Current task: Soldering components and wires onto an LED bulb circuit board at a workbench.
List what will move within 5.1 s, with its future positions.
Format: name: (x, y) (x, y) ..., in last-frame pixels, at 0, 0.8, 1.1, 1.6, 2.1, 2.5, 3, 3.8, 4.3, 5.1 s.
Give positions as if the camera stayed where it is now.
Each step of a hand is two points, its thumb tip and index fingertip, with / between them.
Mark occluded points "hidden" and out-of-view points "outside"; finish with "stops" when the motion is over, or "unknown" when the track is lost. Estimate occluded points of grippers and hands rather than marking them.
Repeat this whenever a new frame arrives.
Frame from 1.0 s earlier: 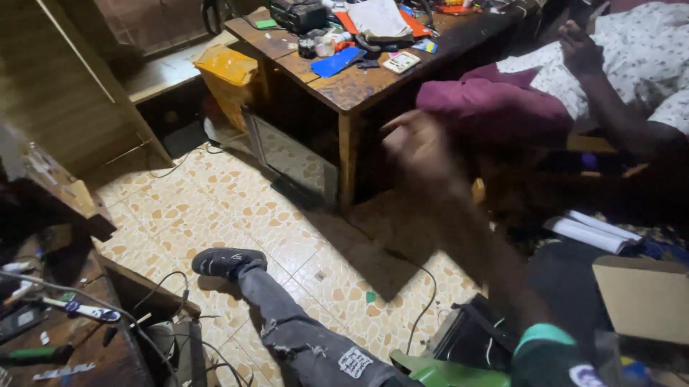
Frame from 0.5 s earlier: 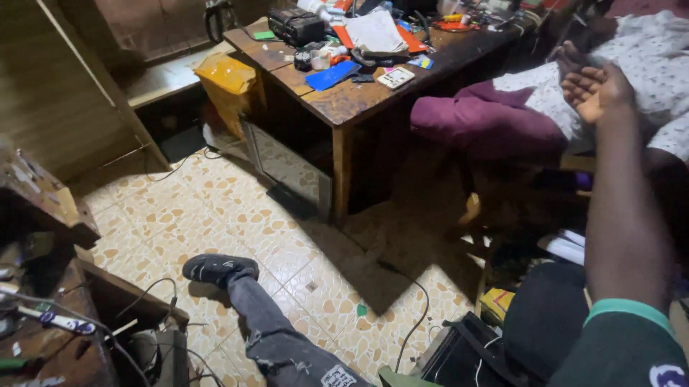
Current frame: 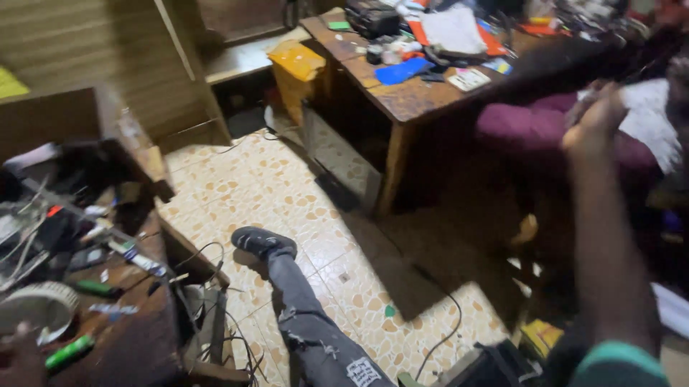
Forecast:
left hand: (16, 323)/(0, 322) (6, 304)/(18, 308) outside/(17, 332) outside outside outside outside outside outside (96, 386)/(69, 358)
right hand: (602, 88)/(594, 89) (95, 311)/(73, 314) outside outside outside outside outside outside outside (84, 349)/(91, 342)

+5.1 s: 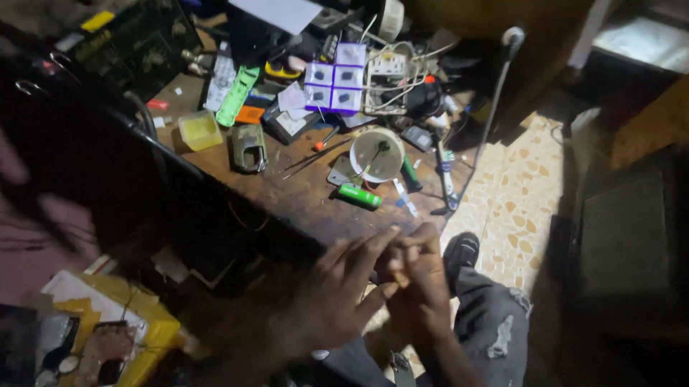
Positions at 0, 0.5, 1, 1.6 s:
soldering iron with grey cord: (514, 38) (514, 38) (514, 38) (516, 220)
short thin wire: (375, 281) (383, 242) (340, 136) (347, 161)
left hand: (379, 275)/(383, 233) (370, 237)/(368, 236) (345, 148)/(341, 157) (350, 165)/(339, 175)
right hand: (414, 254)/(414, 250) (400, 233)/(401, 248) (494, 79)/(521, 65) (482, 200)/(502, 202)

